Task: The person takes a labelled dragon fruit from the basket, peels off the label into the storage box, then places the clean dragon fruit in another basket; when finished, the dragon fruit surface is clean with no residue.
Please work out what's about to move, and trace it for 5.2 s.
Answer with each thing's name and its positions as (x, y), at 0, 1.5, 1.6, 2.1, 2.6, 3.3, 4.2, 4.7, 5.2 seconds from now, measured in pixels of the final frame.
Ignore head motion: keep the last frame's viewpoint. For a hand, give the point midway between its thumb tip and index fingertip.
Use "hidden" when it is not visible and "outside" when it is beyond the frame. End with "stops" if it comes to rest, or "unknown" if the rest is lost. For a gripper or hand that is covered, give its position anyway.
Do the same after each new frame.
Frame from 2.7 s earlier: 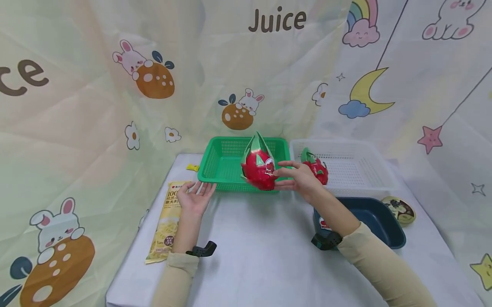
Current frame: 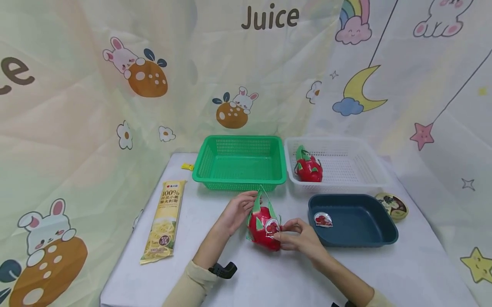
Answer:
red and white fruit label: (272, 227) (259, 218) (258, 219) (261, 220) (260, 222) (260, 225) stops
left hand: (255, 197) (247, 198) (245, 198) (251, 194) (255, 195) (263, 198) (260, 198) stops
right hand: (283, 231) (273, 209) (273, 209) (273, 207) (272, 204) (270, 208) (267, 215) stops

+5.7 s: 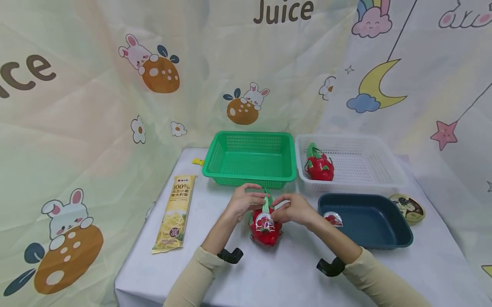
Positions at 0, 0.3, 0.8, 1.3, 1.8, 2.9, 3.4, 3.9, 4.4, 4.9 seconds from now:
red and white fruit label: (264, 222) (265, 222) (263, 221) (265, 221) (265, 222) (263, 221) (268, 207) (277, 203) (297, 201) (318, 197)
right hand: (274, 211) (273, 211) (273, 210) (273, 215) (271, 216) (270, 218) (275, 206) (288, 199) (307, 194) (326, 191)

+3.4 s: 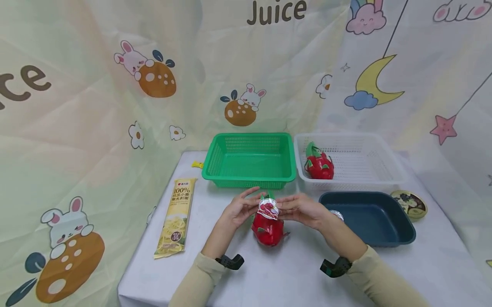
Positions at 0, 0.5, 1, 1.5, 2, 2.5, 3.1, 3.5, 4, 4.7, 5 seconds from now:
red and white fruit label: (268, 208) (277, 204) (297, 201) (318, 197) (332, 197) (343, 205) (355, 215) (357, 217) stops
right hand: (275, 207) (288, 199) (307, 193) (326, 189) (341, 188) (350, 196) (358, 206) (361, 209) (360, 212) (364, 208) (364, 208)

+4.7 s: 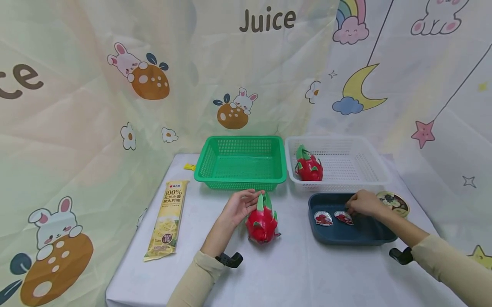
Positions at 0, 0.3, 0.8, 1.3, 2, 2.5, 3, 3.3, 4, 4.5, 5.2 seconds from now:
red dragon fruit with green tips: (262, 222) (263, 221) (262, 222) (263, 223) (262, 224) (264, 224) (266, 227) (267, 227) (280, 226) (299, 215) (332, 181)
left hand: (256, 192) (257, 192) (257, 192) (257, 192) (257, 193) (258, 192) (261, 193) (259, 191) (256, 188) (264, 187) (280, 185)
right hand: (351, 208) (351, 208) (325, 199) (295, 205) (274, 212) (277, 212) (279, 215) (280, 216) (294, 214) (314, 202) (350, 171)

